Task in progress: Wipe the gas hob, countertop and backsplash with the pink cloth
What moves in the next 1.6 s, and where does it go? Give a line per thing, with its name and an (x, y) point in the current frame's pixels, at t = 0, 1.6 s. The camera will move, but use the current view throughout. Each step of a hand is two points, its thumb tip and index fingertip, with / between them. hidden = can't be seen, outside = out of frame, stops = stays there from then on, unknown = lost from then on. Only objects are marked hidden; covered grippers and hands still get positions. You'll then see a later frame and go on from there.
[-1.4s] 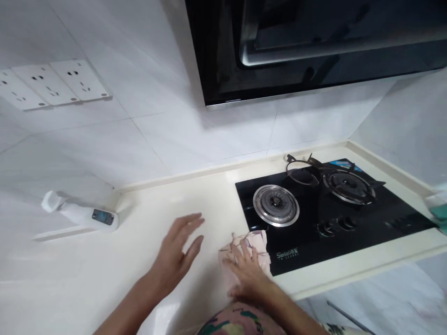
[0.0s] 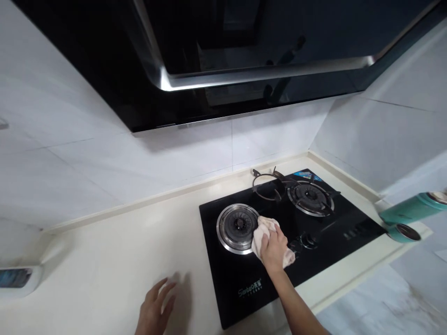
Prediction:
pink cloth: (270, 241) (341, 235)
right hand: (266, 235)/(266, 230) (336, 225)/(344, 224)

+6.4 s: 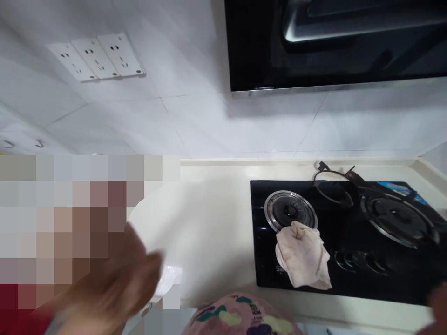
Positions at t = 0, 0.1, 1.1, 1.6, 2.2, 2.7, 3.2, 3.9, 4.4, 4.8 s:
pink cloth: (302, 255) (302, 255) (319, 258) (315, 214) (281, 185) (260, 209) (276, 260) (317, 256) (210, 274) (336, 303)

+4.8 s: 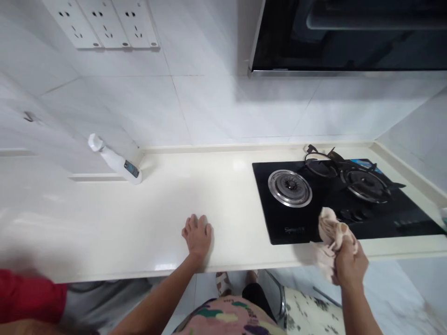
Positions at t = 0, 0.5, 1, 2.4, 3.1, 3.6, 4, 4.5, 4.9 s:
pink cloth: (334, 244) (247, 249) (237, 236) (240, 166) (231, 252) (109, 258) (176, 211) (232, 243) (160, 208)
left hand: (205, 226)/(202, 219) (206, 226)/(204, 219) (223, 243)/(223, 228) (254, 169)/(250, 161) (244, 272)/(244, 247) (128, 246)/(114, 241) (190, 210)/(181, 200) (244, 265)/(242, 240) (175, 204)/(165, 196)
right hand: (342, 237)/(335, 237) (240, 245)/(240, 247) (265, 219)/(262, 215) (274, 224)/(277, 214) (275, 225)/(279, 213) (275, 226)/(279, 214) (274, 224)/(278, 213) stops

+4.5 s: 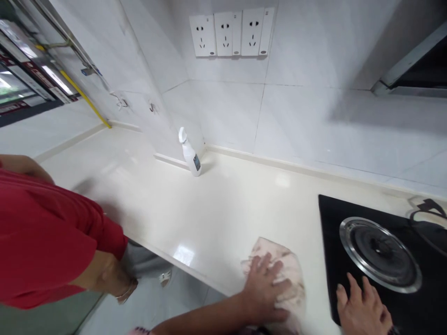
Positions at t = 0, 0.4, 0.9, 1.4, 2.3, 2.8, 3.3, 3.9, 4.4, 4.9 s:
pink cloth: (275, 278) (210, 203) (278, 178) (307, 242) (282, 239) (273, 239) (279, 266) (189, 226) (297, 300) (272, 256)
left hand: (287, 316)/(290, 282) (223, 204)/(216, 193) (295, 184)/(285, 172) (325, 273)/(325, 248) (266, 224)/(270, 224) (285, 240)/(282, 224) (296, 287)/(299, 265) (205, 229)/(196, 217) outside/(306, 301) (285, 271)/(284, 249)

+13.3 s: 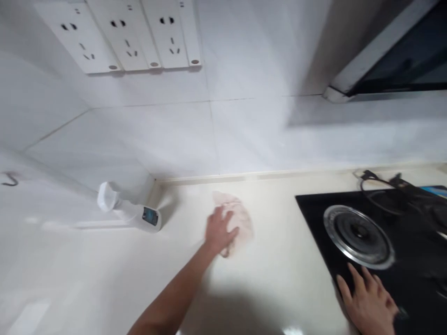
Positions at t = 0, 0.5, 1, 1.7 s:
pink cloth: (232, 221) (228, 257) (301, 268) (415, 283)
left hand: (236, 229)/(232, 214) (235, 257)/(228, 241) (301, 256)/(299, 255) (378, 290)/(373, 267)
right hand: (342, 278)/(352, 264) (339, 272)/(346, 260) (357, 281)/(348, 267) outside/(436, 274)

